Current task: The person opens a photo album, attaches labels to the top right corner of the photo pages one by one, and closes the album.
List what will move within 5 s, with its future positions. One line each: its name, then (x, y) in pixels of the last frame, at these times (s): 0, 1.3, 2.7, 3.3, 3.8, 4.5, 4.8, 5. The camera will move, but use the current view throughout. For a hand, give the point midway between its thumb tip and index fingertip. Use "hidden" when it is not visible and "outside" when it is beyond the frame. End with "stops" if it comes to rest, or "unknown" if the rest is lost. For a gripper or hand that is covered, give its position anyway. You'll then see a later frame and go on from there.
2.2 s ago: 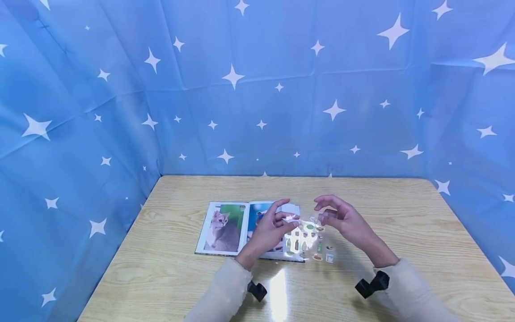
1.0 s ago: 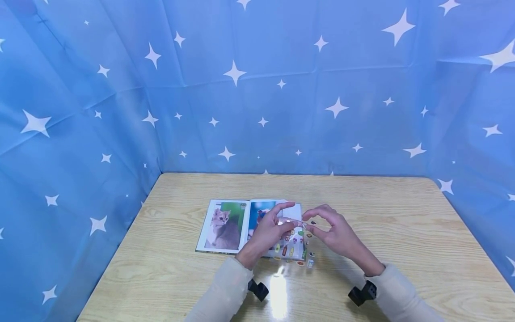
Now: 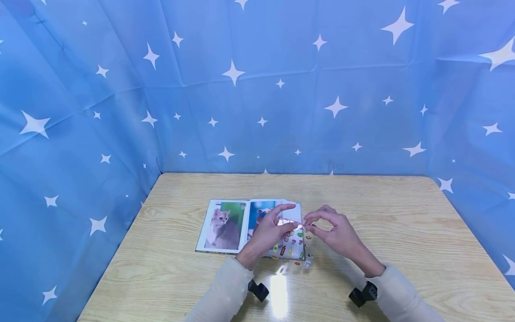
clear sticker sheet: (293, 242) (292, 241) (326, 236) (336, 239) stops
small sticker label: (304, 224) (309, 217) (314, 210) (316, 210) (320, 212) (315, 213) stops
left hand: (303, 214) (298, 211) (316, 212) (321, 217) (313, 213) (309, 213) (299, 209) (291, 207)
right hand: (313, 226) (319, 212) (322, 207) (325, 207) (328, 209) (322, 209) (320, 208) (318, 208)

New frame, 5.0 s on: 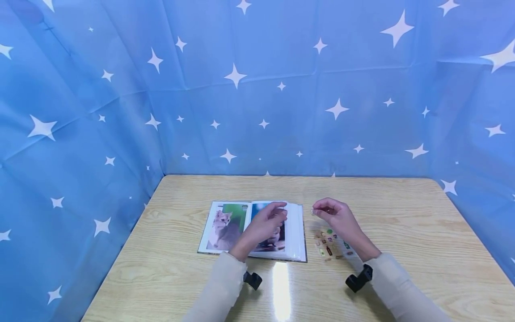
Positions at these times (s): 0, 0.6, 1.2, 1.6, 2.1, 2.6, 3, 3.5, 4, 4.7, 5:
small sticker label: (314, 213) (311, 212) (305, 212) (299, 211) (291, 207) (283, 206) stops
left hand: (293, 209) (281, 210) (283, 223) (288, 230) unknown
right hand: (320, 209) (317, 208) (311, 209) (305, 207) (297, 204) (290, 201) (289, 203) stops

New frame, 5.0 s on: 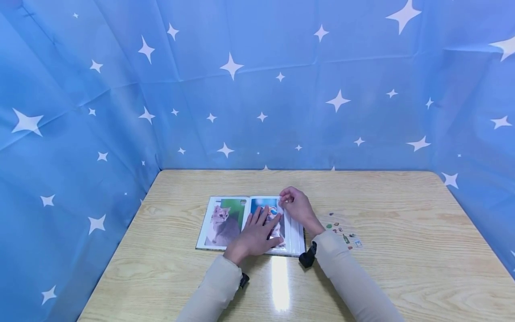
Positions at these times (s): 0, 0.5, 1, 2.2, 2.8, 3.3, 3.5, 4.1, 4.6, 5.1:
right hand: (287, 200) (288, 200) (288, 199) (290, 197) (291, 197) (295, 198) (298, 199) (298, 209) (297, 216) (297, 217)

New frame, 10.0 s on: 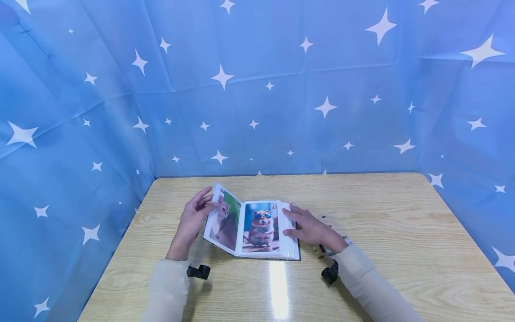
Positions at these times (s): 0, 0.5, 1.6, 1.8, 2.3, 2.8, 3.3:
photo album: (249, 229) (256, 230) (265, 230) (266, 230) (269, 231) (269, 231) hidden
left hand: (219, 195) (236, 193) (257, 195) (261, 196) (273, 200) (281, 206) unknown

